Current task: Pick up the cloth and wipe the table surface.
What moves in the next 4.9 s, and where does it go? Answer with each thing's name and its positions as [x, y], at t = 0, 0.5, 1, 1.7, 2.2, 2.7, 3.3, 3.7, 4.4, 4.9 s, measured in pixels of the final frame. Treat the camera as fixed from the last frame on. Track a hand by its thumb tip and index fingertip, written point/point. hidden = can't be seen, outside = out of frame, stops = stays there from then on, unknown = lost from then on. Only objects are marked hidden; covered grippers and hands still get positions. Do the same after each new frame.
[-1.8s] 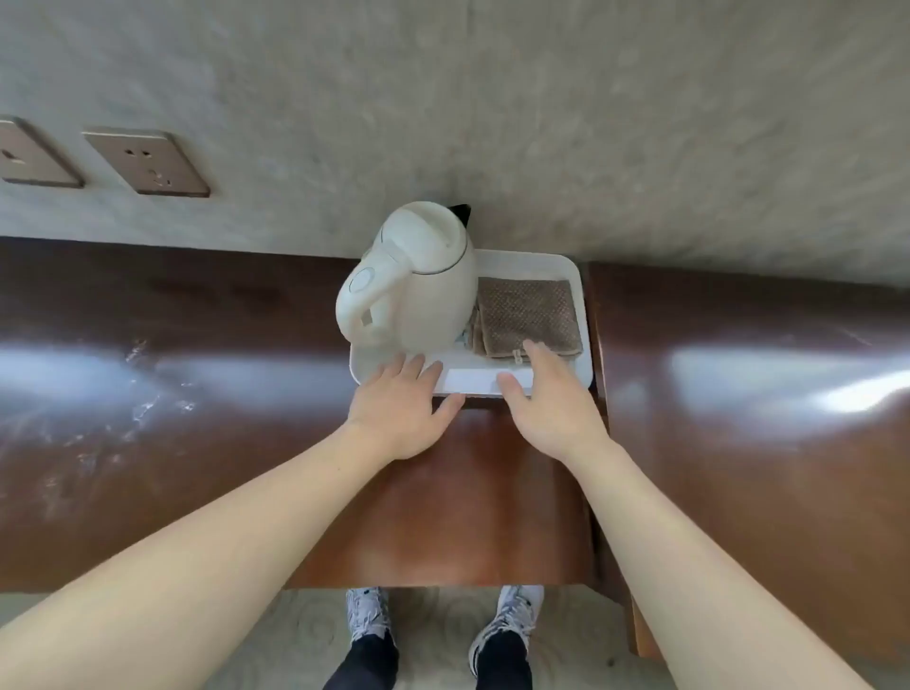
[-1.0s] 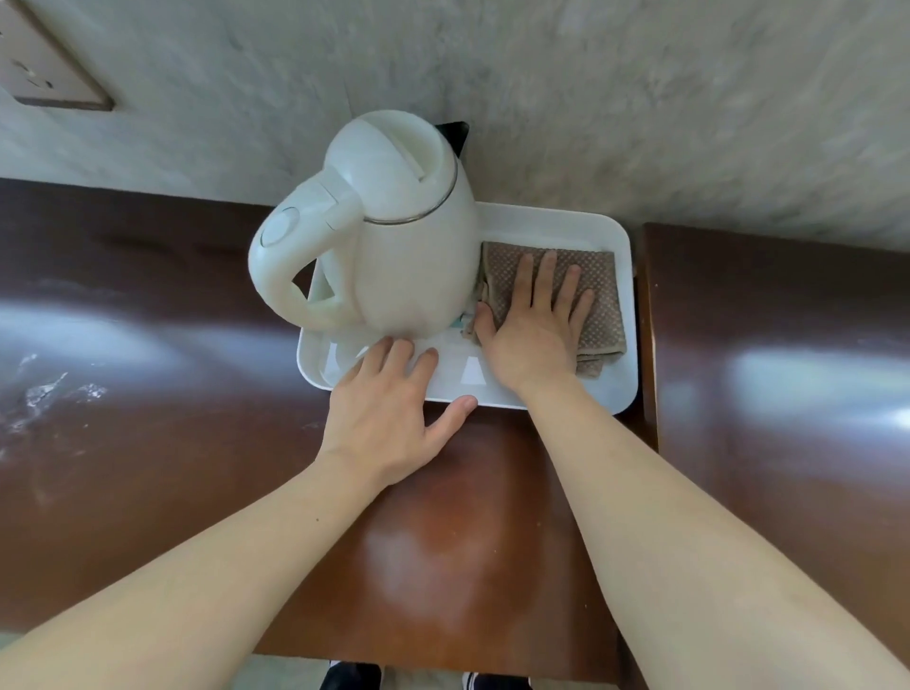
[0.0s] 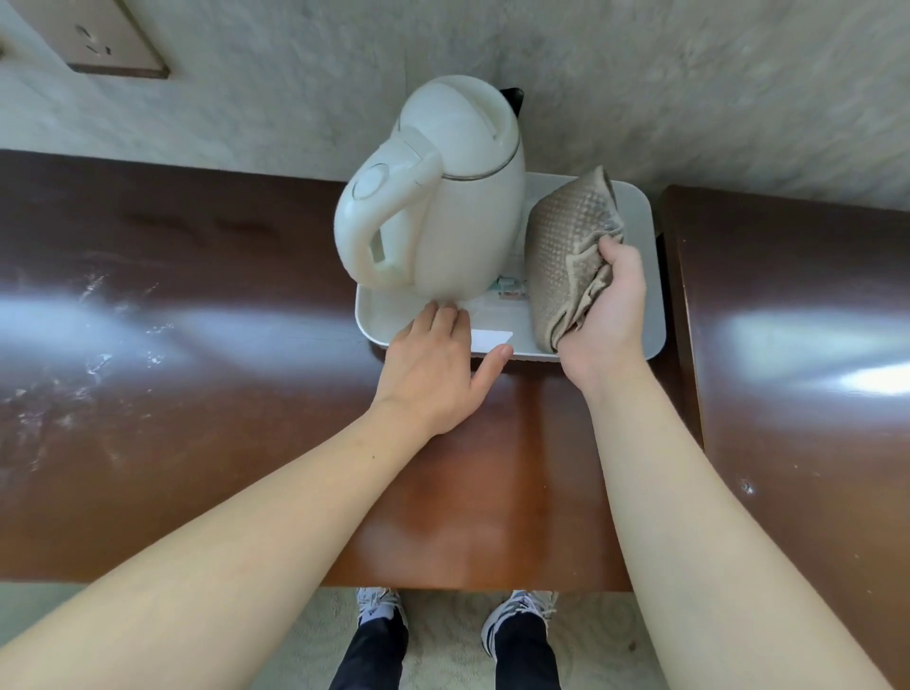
folded brown cloth: [572, 256] [461, 295] [113, 422] outside outside outside outside outside outside outside
left hand: [501, 343]/[455, 324] [316, 397]/[309, 372] [85, 555]/[66, 497] outside outside outside outside outside outside outside
right hand: [588, 244]/[555, 234] [542, 269]/[497, 237] [271, 325]/[196, 310] outside outside outside outside outside outside outside

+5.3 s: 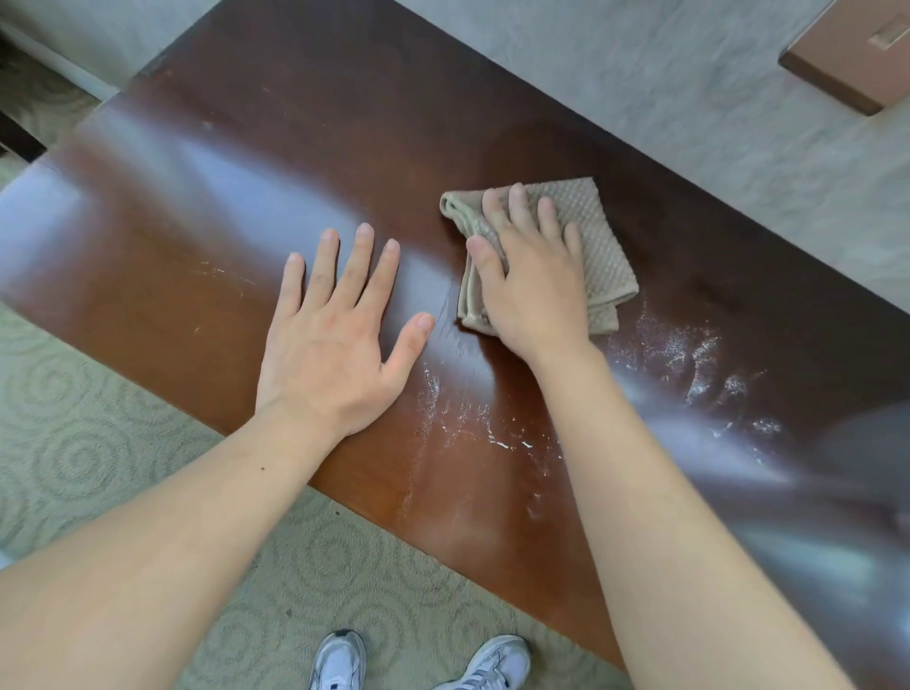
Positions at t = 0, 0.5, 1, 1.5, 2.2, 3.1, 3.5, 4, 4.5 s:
folded brown cloth: [540, 256] [509, 442] [534, 245] [534, 210] [508, 265] [528, 373] [598, 481] [690, 338] [848, 336]
left hand: [421, 308]/[386, 241] [415, 305]/[386, 238] [409, 303]/[383, 242] [415, 305]/[384, 241] [418, 309]/[382, 243] [421, 309]/[383, 241] [442, 336]/[401, 252] [591, 344]/[547, 255] [596, 340]/[551, 257]
right hand: [479, 235]/[493, 191] [436, 430]/[464, 362] [464, 222]/[497, 173] [471, 195]/[499, 148] [447, 245]/[471, 196] [448, 374]/[477, 309] [524, 455]/[583, 392] [630, 301]/[694, 263] [885, 311]/[831, 314]

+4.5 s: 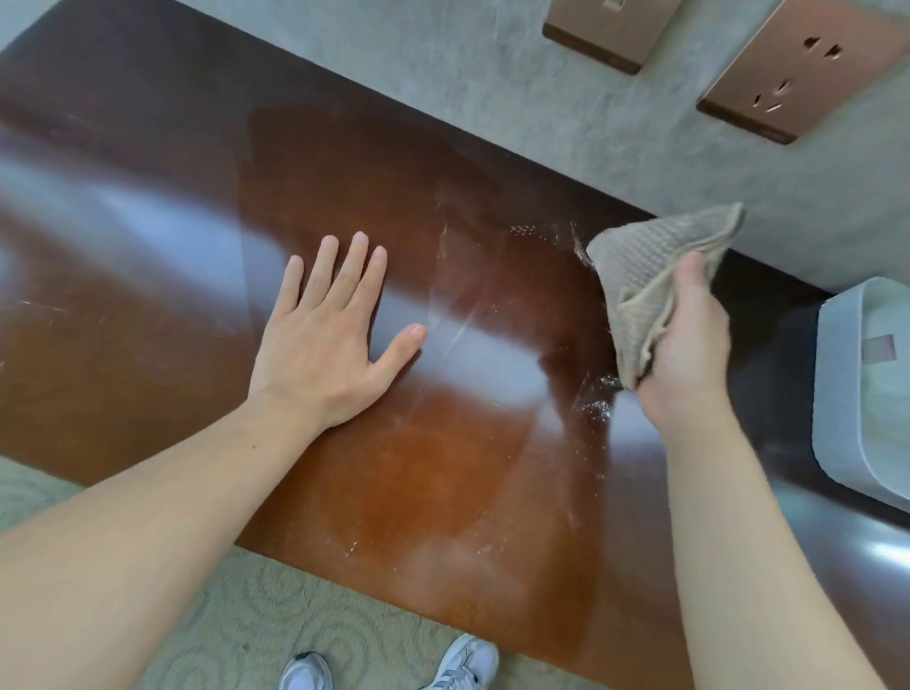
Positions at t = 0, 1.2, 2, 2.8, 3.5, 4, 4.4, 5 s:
folded brown cloth: [657, 282] [524, 229] [612, 428] [600, 328] [506, 474] [514, 431] [441, 473] [573, 446]
left hand: [416, 318]/[378, 245] [412, 316]/[378, 247] [405, 307]/[381, 247] [410, 313]/[378, 245] [409, 313]/[380, 247] [405, 314]/[377, 248] [392, 308]/[374, 247] [411, 316]/[380, 250]
right hand: [680, 253]/[641, 263] [475, 203]/[485, 171] [553, 405]/[585, 351] [544, 296]/[595, 262] [440, 461]/[488, 400] [452, 420]/[503, 364] [372, 452]/[431, 395] [512, 431]/[563, 381]

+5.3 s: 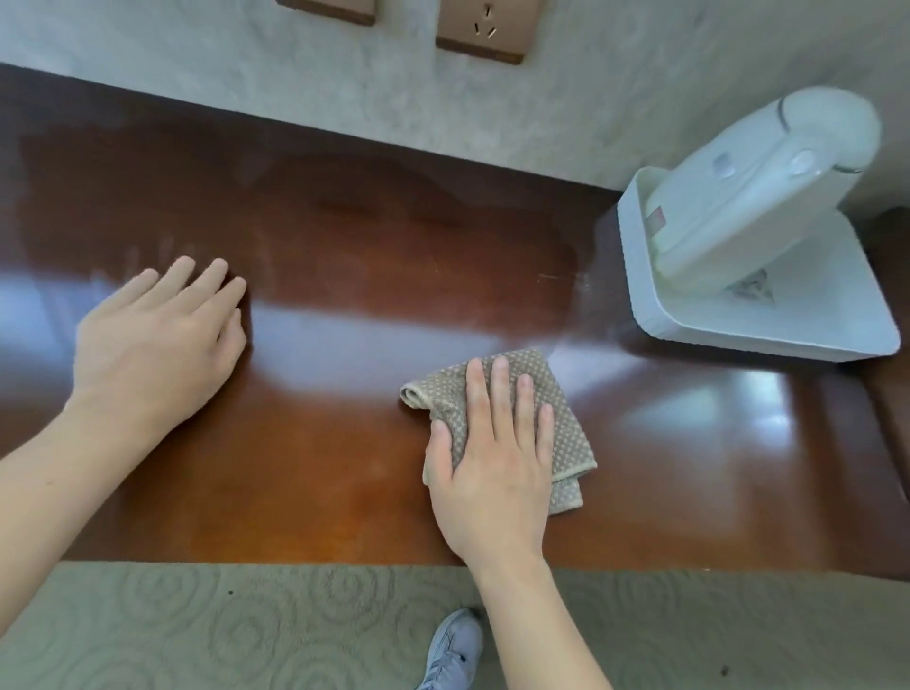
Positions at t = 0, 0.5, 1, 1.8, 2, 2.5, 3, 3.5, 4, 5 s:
folded brown cloth: [503, 430] [581, 326] [567, 242] [502, 260] [464, 211] [551, 350] [550, 271] [440, 207] [570, 384] [519, 249]
left hand: [228, 302]/[219, 283] [469, 360]/[433, 296] [467, 357]/[431, 298] [467, 356]/[432, 298] [464, 354]/[433, 299] [467, 351]/[434, 299] [467, 354]/[433, 300] [469, 351]/[437, 297] stops
right hand: [443, 425]/[482, 364] [533, 306]/[572, 264] [522, 239]/[552, 194] [457, 271]/[465, 219] [421, 222]/[423, 173] [496, 364]/[518, 303] [500, 264]/[523, 220] [394, 214]/[410, 163] [513, 387]/[543, 332] [470, 247]/[496, 206]

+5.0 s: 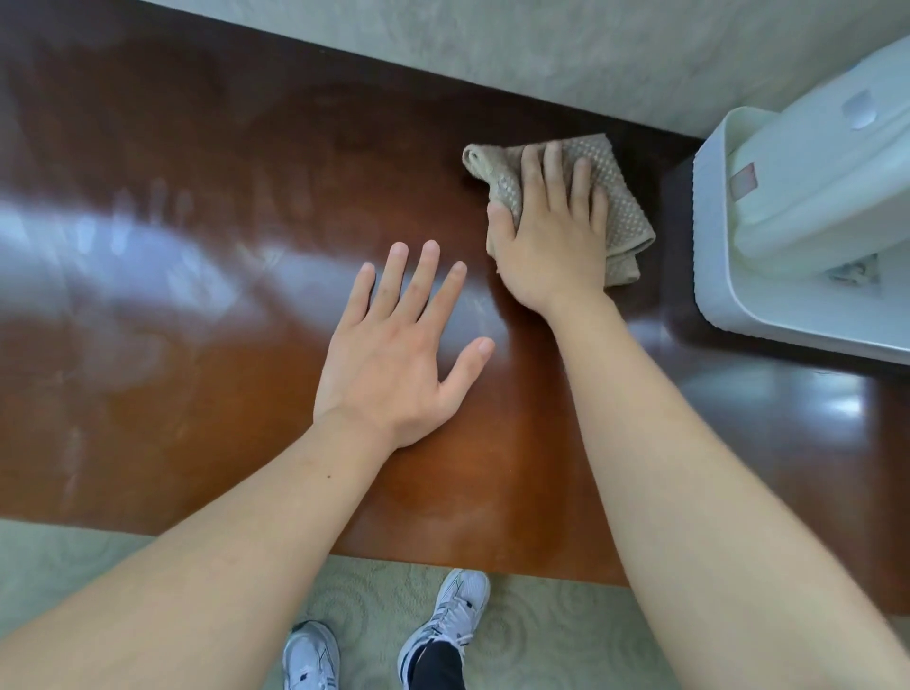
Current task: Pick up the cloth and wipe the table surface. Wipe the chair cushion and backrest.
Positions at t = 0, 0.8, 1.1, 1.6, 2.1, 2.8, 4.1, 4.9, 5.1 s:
folded brown cloth: [563, 209] [518, 170] [518, 183] [516, 472] [409, 289] [301, 381] [142, 632] hidden hidden
left hand: [485, 331]/[455, 258] [480, 326]/[437, 253] [477, 328]/[433, 250] [396, 305]/[416, 272] [239, 390]/[206, 311] [208, 393]/[159, 310] [21, 647]/outside unknown
right hand: [504, 205]/[540, 154] [458, 164]/[484, 111] [457, 182]/[484, 130] [443, 459]/[488, 390] [337, 281]/[362, 218] [237, 406]/[235, 332] [58, 595]/outside unknown

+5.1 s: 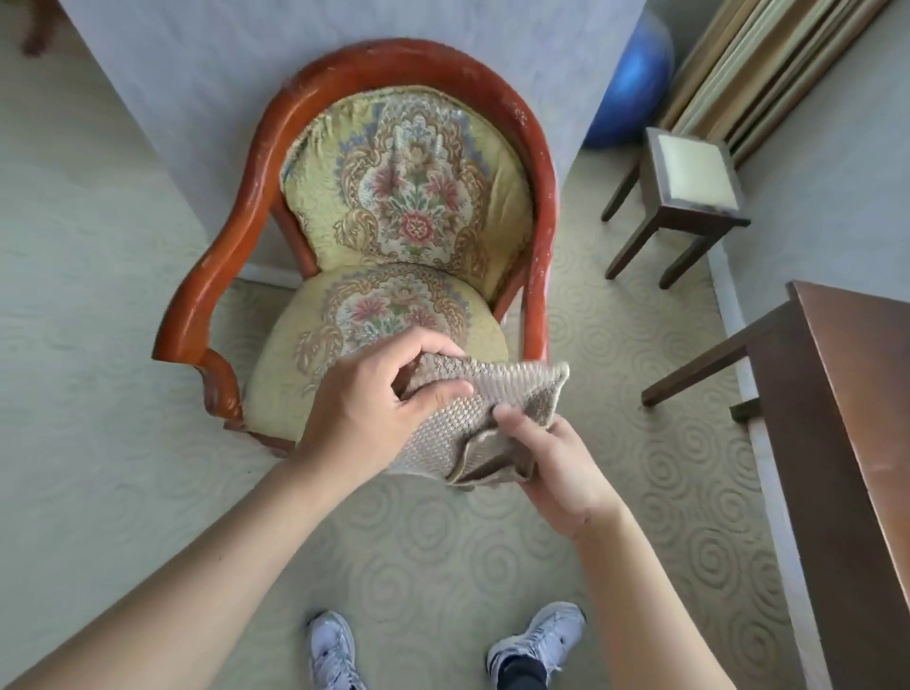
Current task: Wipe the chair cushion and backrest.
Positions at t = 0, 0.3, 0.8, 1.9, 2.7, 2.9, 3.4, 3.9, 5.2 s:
folded brown cloth: [472, 418] [365, 424] [378, 378] [467, 328] [403, 324] [380, 328] [379, 360] [445, 348] [393, 364]
left hand: [474, 381]/[455, 356] [335, 346]/[334, 339] [356, 331]/[357, 332] [367, 350]/[343, 315] [363, 349]/[343, 311] [351, 342]/[341, 309] [349, 344]/[343, 312] [353, 354]/[336, 314] [342, 354]/[330, 318]
right hand: [492, 414]/[473, 413] [385, 449]/[365, 421] [390, 355]/[367, 365] [460, 318]/[461, 345] [380, 328]/[383, 318] [365, 338]/[363, 322] [388, 348]/[373, 353] [436, 333]/[431, 351] [402, 352]/[399, 350]

